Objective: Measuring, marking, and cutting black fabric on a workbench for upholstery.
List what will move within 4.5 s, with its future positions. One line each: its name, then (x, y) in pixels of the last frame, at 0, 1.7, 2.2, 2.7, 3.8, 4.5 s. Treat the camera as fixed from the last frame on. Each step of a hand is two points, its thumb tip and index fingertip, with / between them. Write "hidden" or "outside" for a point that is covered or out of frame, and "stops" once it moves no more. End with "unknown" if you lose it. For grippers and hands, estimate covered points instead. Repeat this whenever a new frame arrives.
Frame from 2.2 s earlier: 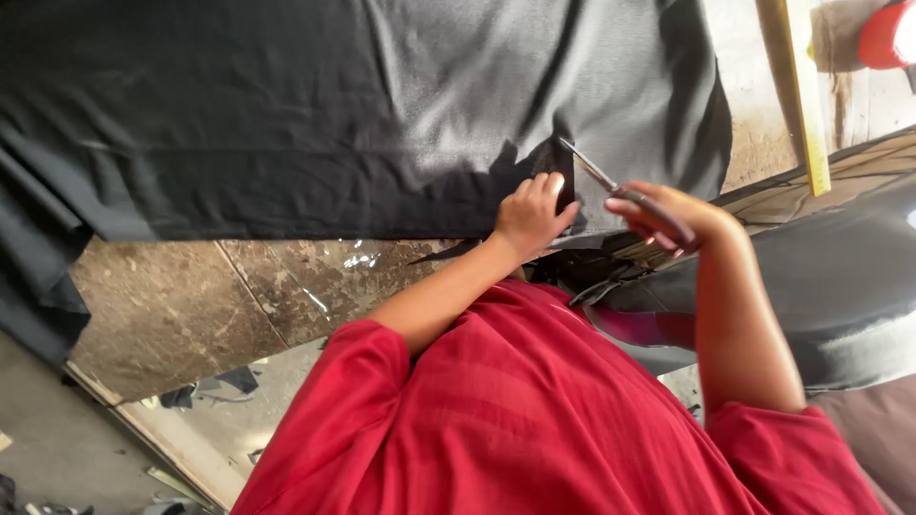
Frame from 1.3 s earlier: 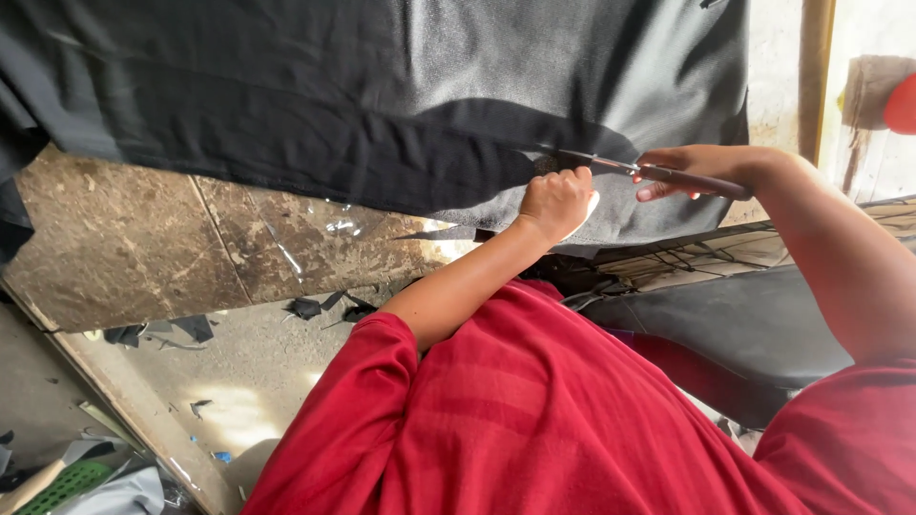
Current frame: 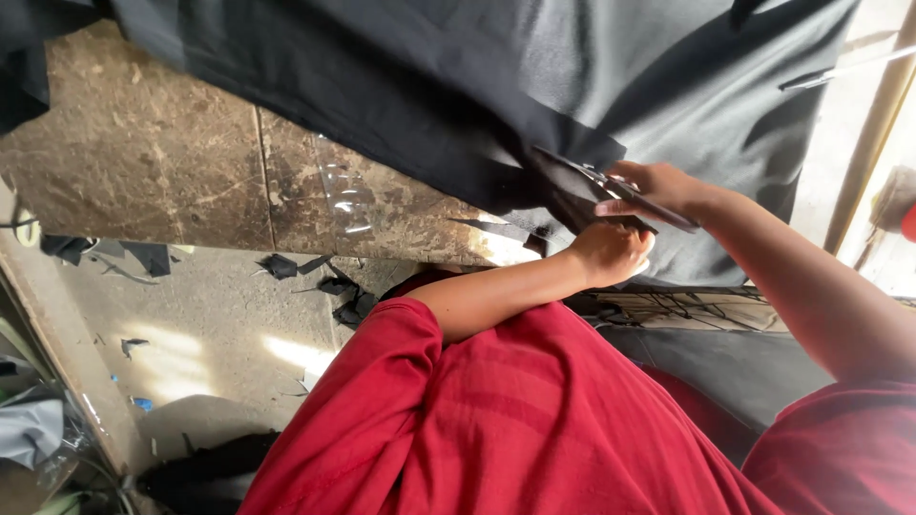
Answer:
large black fabric sheet: (501, 93) (549, 51) (453, 49) (313, 45) (557, 54) (555, 46)
large scissors: (613, 186) (523, 140) (610, 182) (550, 204) (536, 196) (491, 182)
left hand: (646, 252)/(635, 247) (395, 100)/(400, 94) unknown
right hand: (593, 211)/(599, 183) (518, 160)/(525, 130) (600, 176)/(621, 194) (535, 213)/(543, 213) (514, 217)/(529, 203) (470, 198)/(490, 192)

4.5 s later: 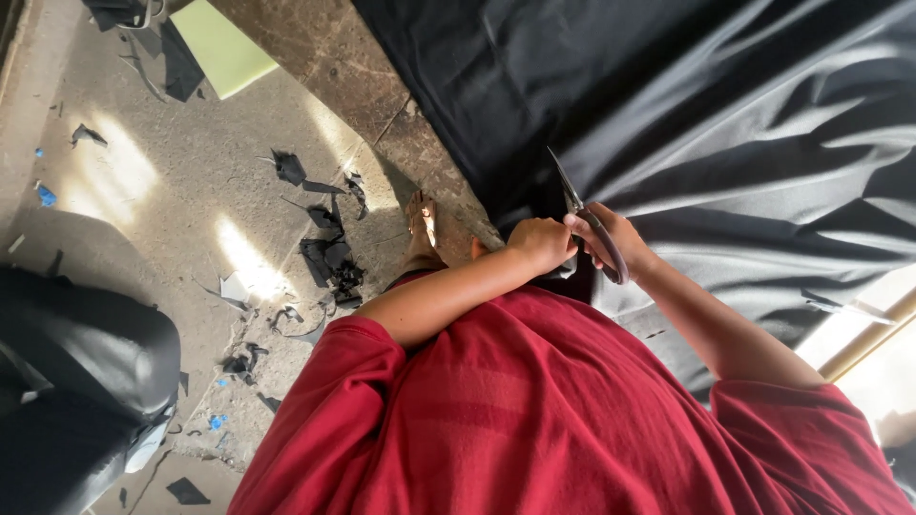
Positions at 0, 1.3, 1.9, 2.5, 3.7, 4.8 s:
large black fabric sheet: (701, 157) (698, 72) (699, 58) (689, 47) (659, 22) (648, 28)
large scissors: (585, 217) (524, 103) (500, 57) (494, 35) (453, 42) (427, 48)
black fabric strip: (501, 164) (487, 146) (475, 129) (486, 137) (402, 77) (396, 98)
left hand: (578, 245)/(557, 252) (561, 284)/(551, 288) (573, 284)/(552, 292) (496, 87)/(461, 31) (453, 126)/(450, 132) (458, 201)/(471, 194)
right hand: (564, 217)/(574, 225) (500, 101)/(519, 122) (470, 53)/(495, 76) (472, 31)/(491, 66) (432, 47)/(450, 68) (403, 46)/(426, 69)

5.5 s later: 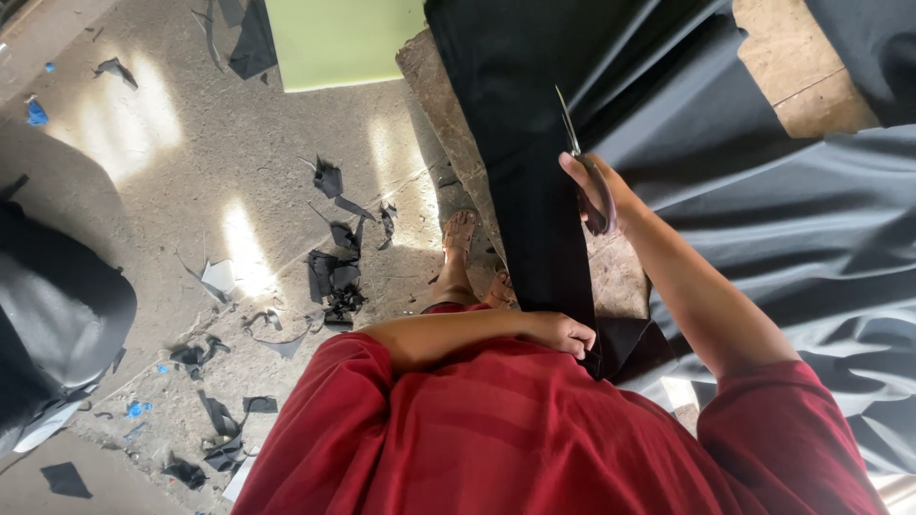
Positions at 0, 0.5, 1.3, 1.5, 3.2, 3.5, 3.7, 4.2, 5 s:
large black fabric sheet: (759, 229) (771, 228) (779, 234) (806, 246) (806, 246) (806, 246) (806, 246) (787, 233) (757, 212)
large scissors: (581, 160) (573, 120) outside outside hidden outside outside outside (809, 474)
black fabric strip: (537, 215) (538, 212) (516, 187) (502, 179) hidden hidden hidden hidden hidden
left hand: (586, 355)/(588, 353) (601, 369)/(602, 370) (594, 378)/(592, 384) (583, 373)/(584, 375) outside unknown
right hand: (561, 153)/(566, 178) (556, 113)/(560, 139) outside/(516, 35) outside unknown

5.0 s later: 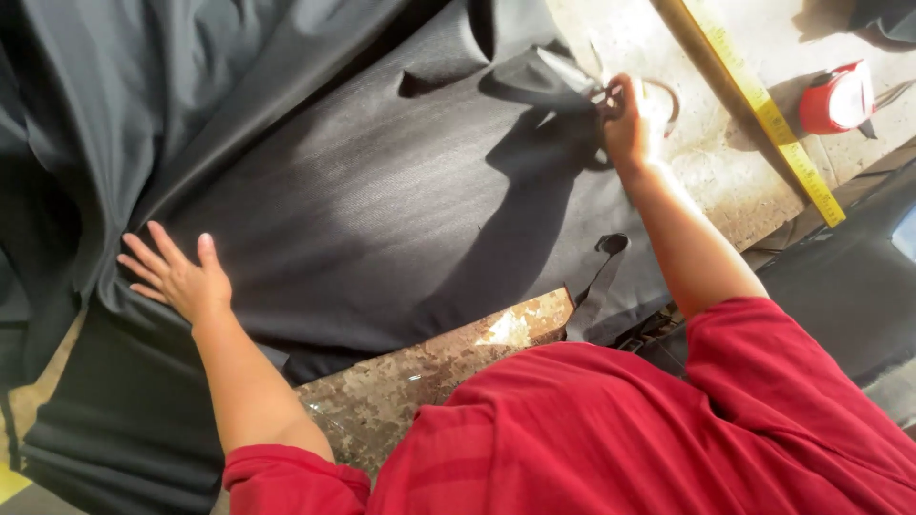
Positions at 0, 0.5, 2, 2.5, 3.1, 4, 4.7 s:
large black fabric sheet: (301, 193) (265, 210) (265, 210) (291, 195) (290, 217) stops
large scissors: (608, 97) (731, 29) (784, 40) stops
long yellow ruler: (744, 83) (744, 83) (591, 507) (523, 290) (555, 309) (569, 371) (539, 332)
black and silver pen: (597, 60) (597, 60) (597, 60) hidden hidden hidden (643, 90)
left hand: (203, 232)/(146, 222) (470, 271)/(460, 246) (282, 222)/(308, 214) (254, 326)/(216, 308) (452, 260)/(450, 238) (511, 253)/(508, 229) (507, 262)/(503, 239)
right hand: (613, 103)/(614, 84) (723, 49)/(738, 9) (540, 356)/(521, 273) (578, 393)/(595, 373) (606, 462)/(623, 444) (611, 373)/(611, 371) (633, 79)/(643, 61)

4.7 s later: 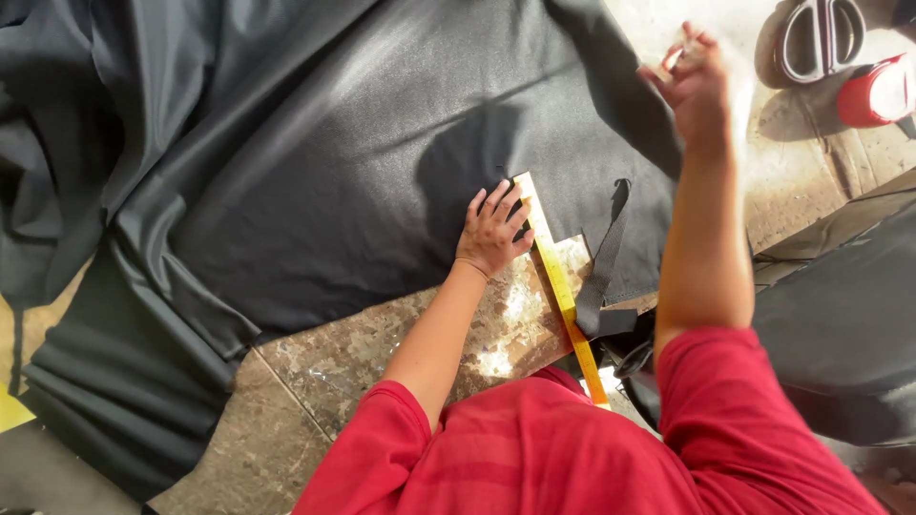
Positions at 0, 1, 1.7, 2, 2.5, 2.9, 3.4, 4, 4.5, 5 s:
large black fabric sheet: (315, 179) (315, 179) (341, 164) (393, 117) (360, 155) stops
long yellow ruler: (561, 293) (565, 299) (581, 329) (587, 327) (652, 400) (542, 505) (480, 494) (477, 445) (459, 415) (449, 396)
black and silver pen: (684, 51) (589, 170) (693, 148) (861, 37) (632, 314) (526, 435) (506, 476) (517, 458) (510, 368) (404, 284)
left hand: (533, 228)/(530, 202) (534, 230)/(533, 204) (533, 235)/(504, 208) (513, 241)/(480, 203) (472, 274)/(447, 247) (398, 324)/(381, 296) (408, 336)/(402, 306) (414, 325)/(409, 298) stops
right hand: (675, 44)/(685, 29) (568, 152)/(561, 168) (677, 148)/(698, 130) (878, 31)/(875, 27) (592, 305)/(615, 309) (502, 431)/(521, 432) (478, 457)/(492, 468) (486, 440)/(501, 453) (489, 358)/(489, 365) (379, 279)/(382, 281)

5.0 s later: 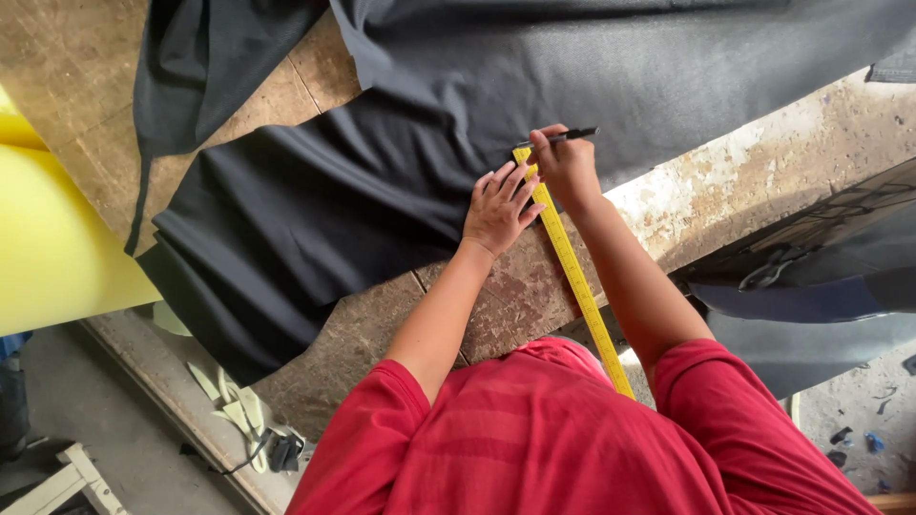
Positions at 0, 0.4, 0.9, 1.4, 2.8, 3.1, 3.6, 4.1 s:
large black fabric sheet: (458, 86) (458, 86) (489, 75) (569, 90) (253, 309) stops
long yellow ruler: (577, 279) (576, 276) (578, 291) (599, 307) (426, 396) (406, 394) (386, 377) (382, 369)
black and silver pen: (561, 137) (561, 146) (654, 129) (860, 15) (503, 463) (467, 399) (350, 251) (351, 263)
left hand: (544, 204)/(538, 174) (542, 203)/(539, 172) (538, 222)/(516, 183) (505, 225)/(473, 190) (357, 309)/(347, 284) (359, 309)/(348, 285) (353, 307)/(341, 287) (352, 307)/(339, 286)
right hand: (534, 131)/(531, 139) (538, 137)/(539, 143) (607, 134)/(636, 133) (833, 48)/(818, 38) (476, 446)/(495, 450) (455, 374)/(464, 362) (326, 254)/(329, 252) (327, 260)/(325, 257)

